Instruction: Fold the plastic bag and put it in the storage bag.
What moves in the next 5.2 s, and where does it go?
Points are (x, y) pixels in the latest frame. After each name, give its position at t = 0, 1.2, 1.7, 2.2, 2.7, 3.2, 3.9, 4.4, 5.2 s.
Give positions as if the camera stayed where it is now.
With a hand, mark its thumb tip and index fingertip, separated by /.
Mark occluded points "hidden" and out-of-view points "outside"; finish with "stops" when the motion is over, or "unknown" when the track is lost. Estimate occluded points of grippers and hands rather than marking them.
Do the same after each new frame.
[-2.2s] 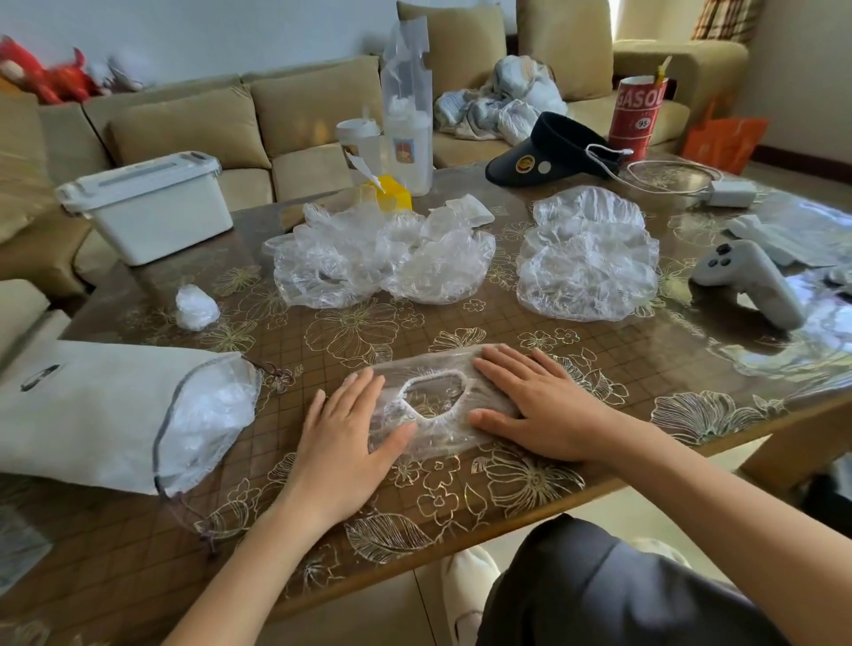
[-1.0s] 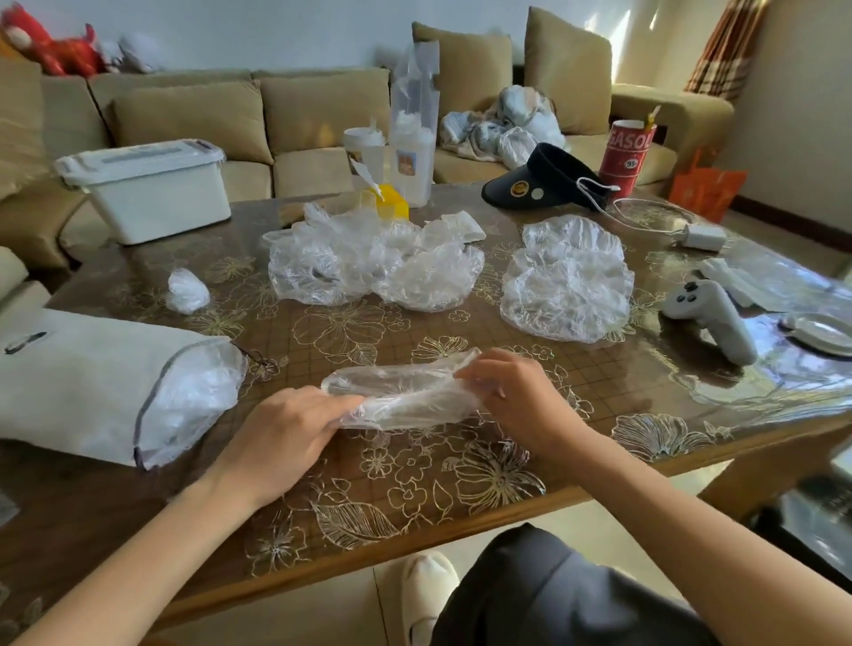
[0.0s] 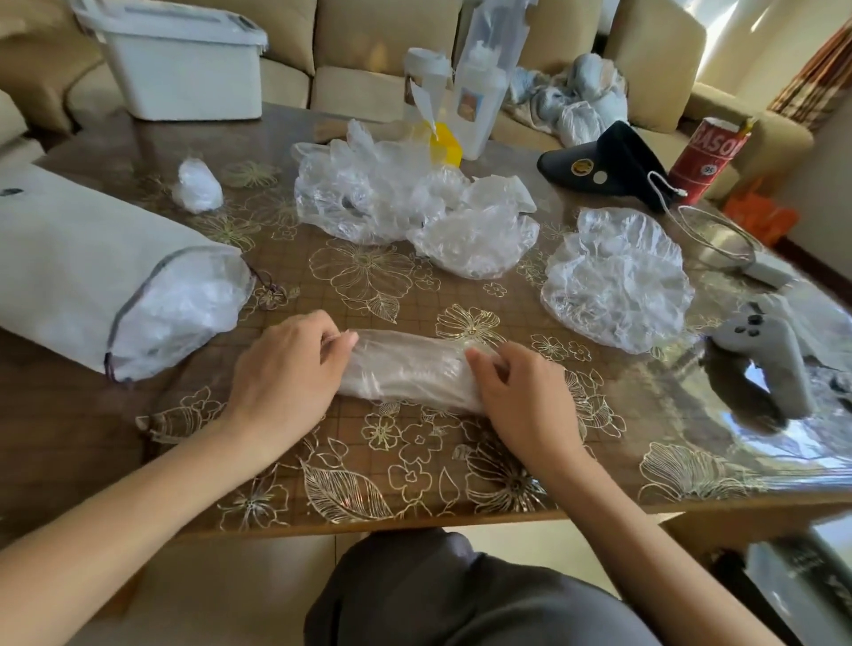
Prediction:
clear elastic plastic bag: (410, 372) (414, 376) (424, 377) (445, 368) (401, 333) (399, 322) (397, 305) (376, 289) (406, 270)
left hand: (355, 322)/(335, 343) (395, 391)/(384, 316) (365, 356)/(329, 346) (392, 293)/(412, 253) (401, 286)/(402, 283) (387, 268)/(392, 261) (397, 280)/(407, 280) (378, 264)/(380, 253) (399, 283)/(405, 258)
right hand: (471, 341)/(493, 377) (400, 409)/(418, 326) (487, 343)/(470, 324) (422, 288)/(386, 251) (417, 290)/(409, 290) (426, 276)/(404, 267) (444, 287)/(423, 223) (389, 317)/(370, 293) (406, 282)/(428, 275)

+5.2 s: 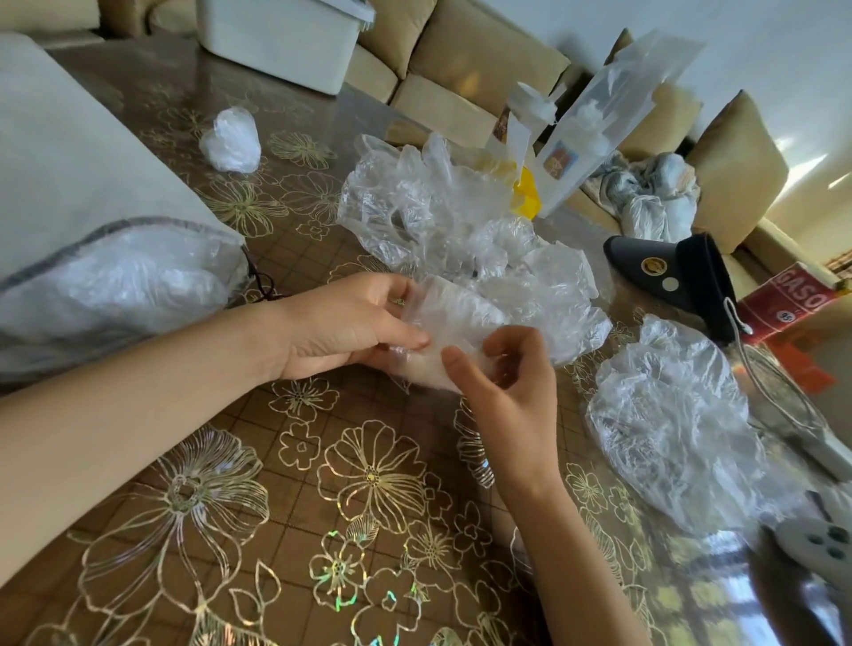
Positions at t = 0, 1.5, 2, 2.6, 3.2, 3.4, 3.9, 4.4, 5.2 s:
clear elastic plastic bag: (446, 333) (435, 348) (432, 354) (378, 260) (360, 338) (274, 344) (70, 318) hidden hidden
white drawstring storage bag: (93, 220) (93, 220) (93, 220) (93, 220) (93, 220) (53, 180) outside outside outside
folded whitish plastic bag: hidden hidden hidden hidden hidden hidden outside outside (8, 507)
left hand: (432, 346)/(449, 316) (430, 362)/(439, 348) (422, 370)/(431, 350) (373, 297)/(370, 269) (164, 267)/(159, 145) (143, 244)/(162, 160) (33, 106)/(110, 82) (2, 198)/(107, 161) outside/(72, 186)
right hand: (442, 351)/(471, 349) (450, 390)/(438, 392) (431, 384)/(442, 348) (432, 262)/(395, 266) (354, 339)/(370, 332) (272, 344)/(283, 330) (94, 261)/(101, 282) (19, 226)/outside (145, 431)/(13, 342)

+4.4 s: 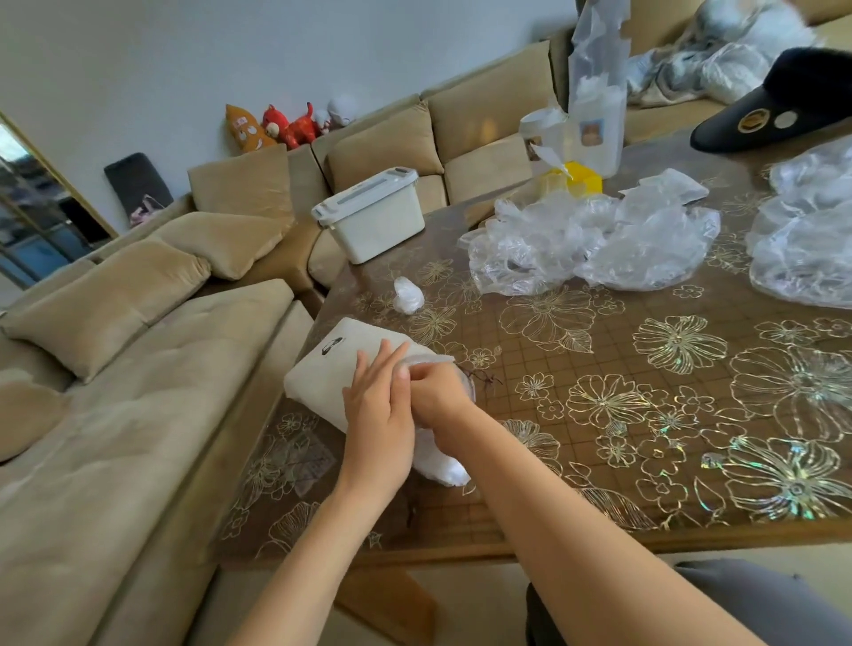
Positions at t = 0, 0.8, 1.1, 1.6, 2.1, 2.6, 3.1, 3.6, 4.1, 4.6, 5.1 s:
clear elastic plastic bag: (650, 244) (650, 244) (650, 244) (650, 244) (650, 244) (650, 244) (650, 244) (596, 254) (612, 375) (594, 374) (612, 403)
white drawstring storage bag: (359, 380) (370, 378) (370, 379) (367, 379) (367, 369) (365, 352) stops
folded whitish plastic bag: (442, 465) (468, 449) (451, 472) hidden hidden hidden hidden hidden hidden hidden hidden
left hand: (397, 363)/(406, 333) (383, 362)/(398, 352) (383, 364)/(404, 366) (396, 374)/(412, 348) (409, 379)/(408, 350) (426, 365)/(405, 336) (558, 356)/(532, 326) (543, 338)/(498, 307) (462, 323)/(508, 345) (546, 336)/(552, 336) (605, 478)/(603, 435)
right hand: (394, 377)/(387, 387) (484, 421)/(421, 414) (460, 458)/(429, 432) (418, 406)/(429, 412) (416, 396)/(405, 396) (594, 333)/(584, 316) (587, 310)/(591, 282) (596, 265)/(589, 255) (665, 311)/(659, 304) (645, 321)/(635, 288) (746, 359)/(704, 387)

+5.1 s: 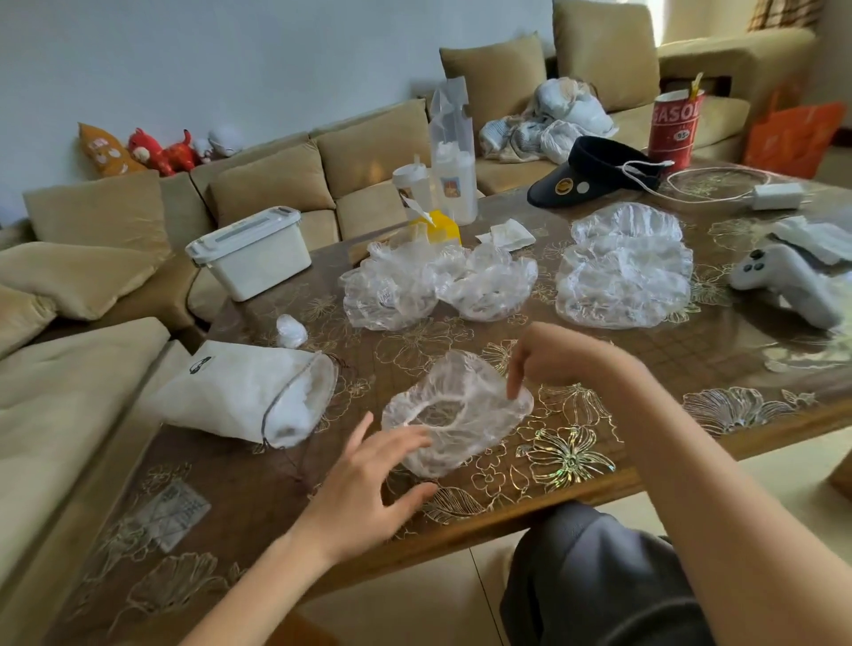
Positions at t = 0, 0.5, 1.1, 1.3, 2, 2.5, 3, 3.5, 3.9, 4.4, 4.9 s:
clear elastic plastic bag: (457, 413) (446, 413) (424, 392) (426, 395) (455, 406) (476, 431) (459, 430) (451, 411) (452, 405) (419, 388) (431, 433)
left hand: (438, 474)/(439, 440) (401, 385)/(406, 394) (373, 359)/(370, 368) (368, 358)/(365, 368) (394, 379)/(369, 371) (447, 427)/(427, 382) (442, 483)/(438, 451) (404, 412)/(406, 424) (397, 385)/(386, 390) (385, 339)/(379, 352) (364, 331)/(399, 347)
right hand: (534, 369)/(508, 393) (455, 379)/(477, 379) (423, 375)/(435, 374) (463, 403)/(465, 397) (516, 386)/(495, 368) (447, 418)/(446, 380) (469, 460)/(473, 426) (491, 407)/(500, 408) (484, 361)/(508, 372) (421, 333)/(421, 310) (423, 406)/(419, 401)

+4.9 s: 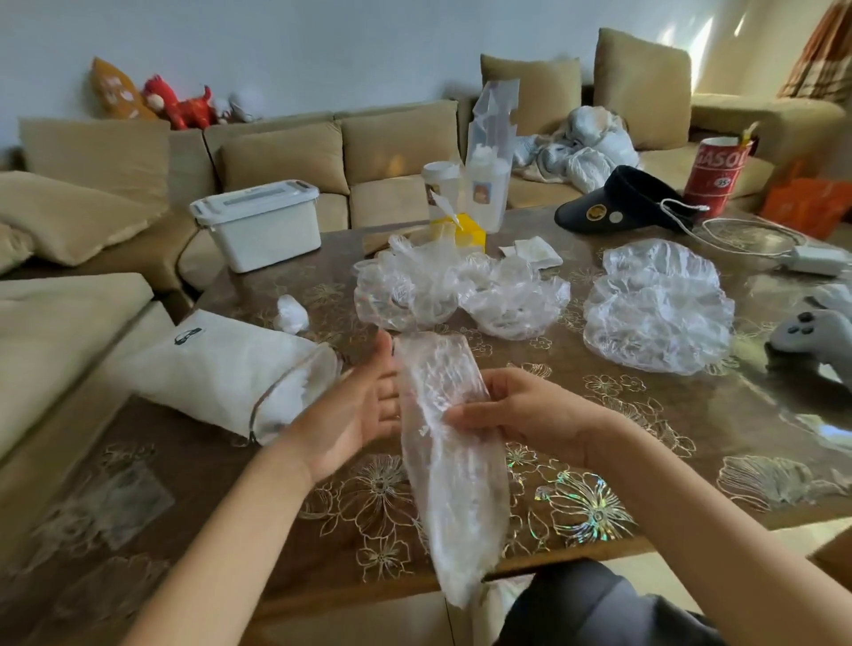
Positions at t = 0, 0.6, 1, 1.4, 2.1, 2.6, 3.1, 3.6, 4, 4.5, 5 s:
clear elastic plastic bag: (453, 459) (478, 480) (477, 460) (477, 471) (450, 442) (442, 392) (461, 375) (464, 380) (471, 393) (458, 391) (445, 403)
left hand: (401, 331)/(425, 353) (465, 395)/(465, 405) (457, 403)/(453, 382) (450, 407)/(455, 402) (455, 413)/(462, 399) (442, 367)/(448, 362) (456, 385)/(472, 367) (450, 400)/(466, 375) (452, 392)/(471, 382) (450, 367)/(470, 395) (449, 405)/(450, 393)
right hand: (447, 426)/(439, 418) (471, 406)/(480, 411) (481, 402)/(461, 393) (487, 404)/(470, 406) (504, 402)/(479, 391) (440, 434)/(423, 426) (447, 397)/(470, 420) (450, 399)/(493, 361) (477, 399)/(467, 378) (495, 398)/(477, 396) (438, 402)/(442, 380)

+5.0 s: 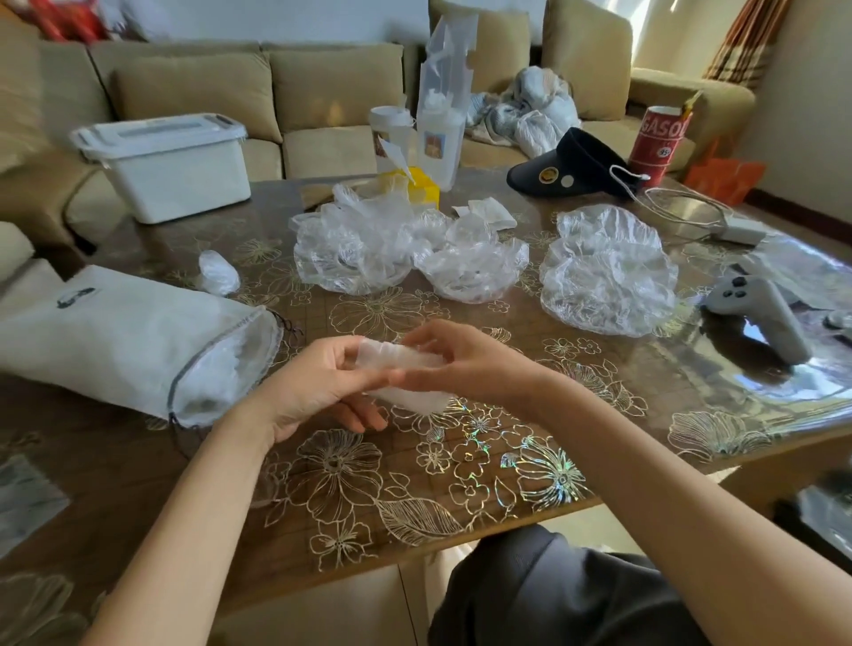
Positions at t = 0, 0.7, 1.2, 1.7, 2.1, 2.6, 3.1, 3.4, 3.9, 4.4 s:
clear elastic plastic bag: (403, 373) (279, 343) (191, 383) hidden hidden hidden hidden hidden hidden hidden
clear elastic plastic bag: (607, 288) (607, 288) (607, 288) (607, 288) (607, 288) (607, 288) (613, 296) (485, 353) (488, 386) (449, 355)
white drawstring storage bag: (136, 346) (123, 344) (116, 357) (152, 369) (157, 355) stops
left hand: (411, 376)/(408, 362) (177, 340)/(168, 306) (115, 308)/(158, 303) (194, 370)/(206, 321) (243, 393)/(205, 336) (398, 349)/(380, 318) (407, 325)/(421, 329) (398, 310)/(402, 304) (425, 345)/(428, 344) (378, 329)/(388, 343)
right hand: (396, 373)/(399, 348) (279, 355)/(279, 348) (180, 399)/(201, 385) (227, 366)/(227, 368) (280, 357)/(265, 359) (543, 329)/(549, 306) (577, 326)/(560, 323) (465, 350)/(458, 336) (496, 337)/(485, 346) (517, 293)/(480, 329)

